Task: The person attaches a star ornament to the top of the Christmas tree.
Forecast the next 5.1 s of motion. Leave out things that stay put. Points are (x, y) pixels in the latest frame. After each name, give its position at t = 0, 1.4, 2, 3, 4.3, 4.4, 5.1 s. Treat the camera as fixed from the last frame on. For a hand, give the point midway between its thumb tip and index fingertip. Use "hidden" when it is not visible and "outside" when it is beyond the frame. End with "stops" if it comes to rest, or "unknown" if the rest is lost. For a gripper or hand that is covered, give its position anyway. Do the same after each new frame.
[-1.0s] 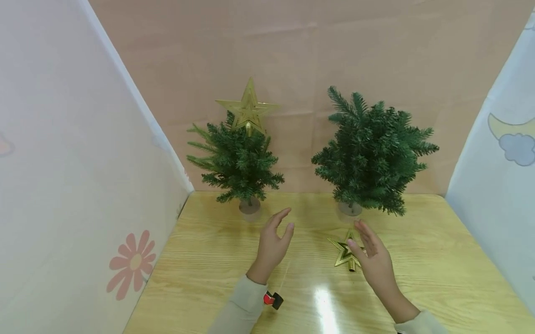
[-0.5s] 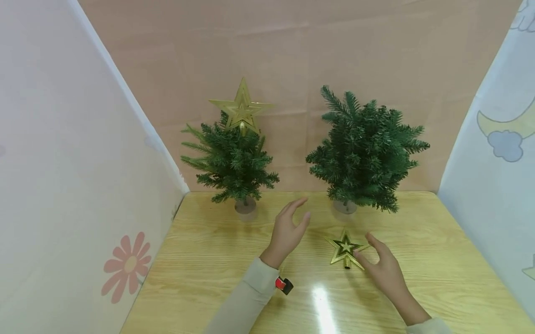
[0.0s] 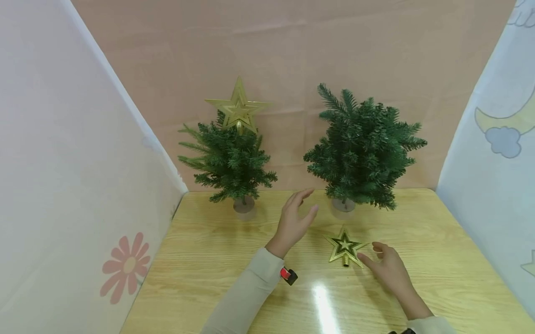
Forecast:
gold star tree topper: (345, 247) (345, 245) (352, 247) (352, 248) (361, 249) stops
left hand: (322, 198) (332, 192) (332, 195) (327, 198) stops
right hand: (372, 251) (357, 258) (363, 258) (364, 258) (373, 259) (373, 260) (374, 265)

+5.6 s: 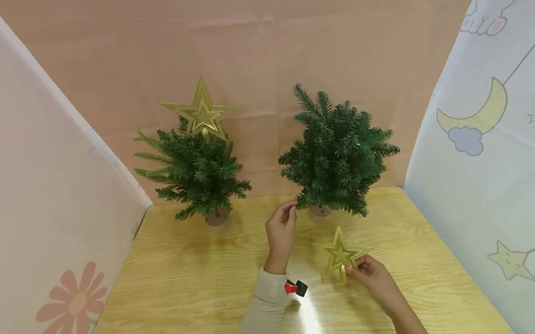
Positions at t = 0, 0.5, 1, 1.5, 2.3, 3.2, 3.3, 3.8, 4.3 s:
gold star tree topper: (341, 254) (350, 243) (358, 231) (362, 204) (386, 151) (385, 116) (385, 112) (384, 102) (381, 96)
right hand: (355, 271) (365, 260) (372, 248) (374, 217) (395, 157) (393, 122) (393, 118) (392, 106) (389, 102)

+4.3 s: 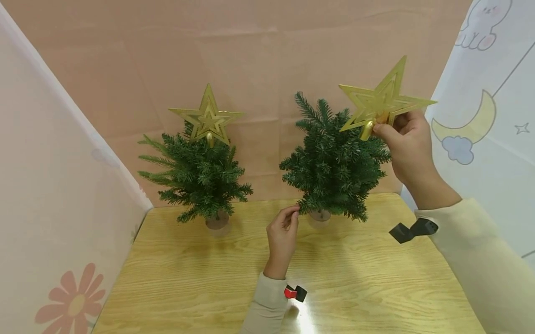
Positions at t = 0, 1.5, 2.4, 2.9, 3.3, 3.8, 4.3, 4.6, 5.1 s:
gold star tree topper: (380, 105) (350, 80) (344, 88) (344, 91) (343, 90) (339, 94) (338, 96) (338, 97) (335, 103)
right hand: (387, 110) (359, 88) (358, 94) (358, 96) (357, 96) (353, 98) (352, 100) (352, 102) (350, 107)

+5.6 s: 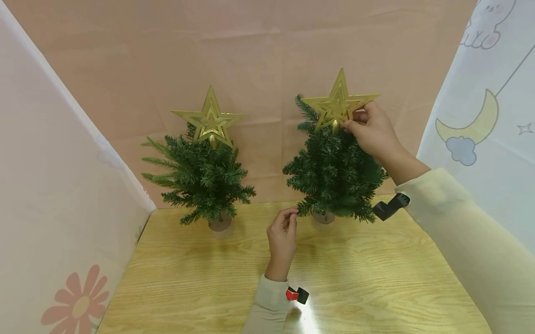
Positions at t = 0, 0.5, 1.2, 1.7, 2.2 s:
gold star tree topper: (337, 106) (335, 105) (336, 103) (348, 102) (351, 102)
right hand: (353, 110) (355, 108) (361, 93) (368, 91) (372, 94)

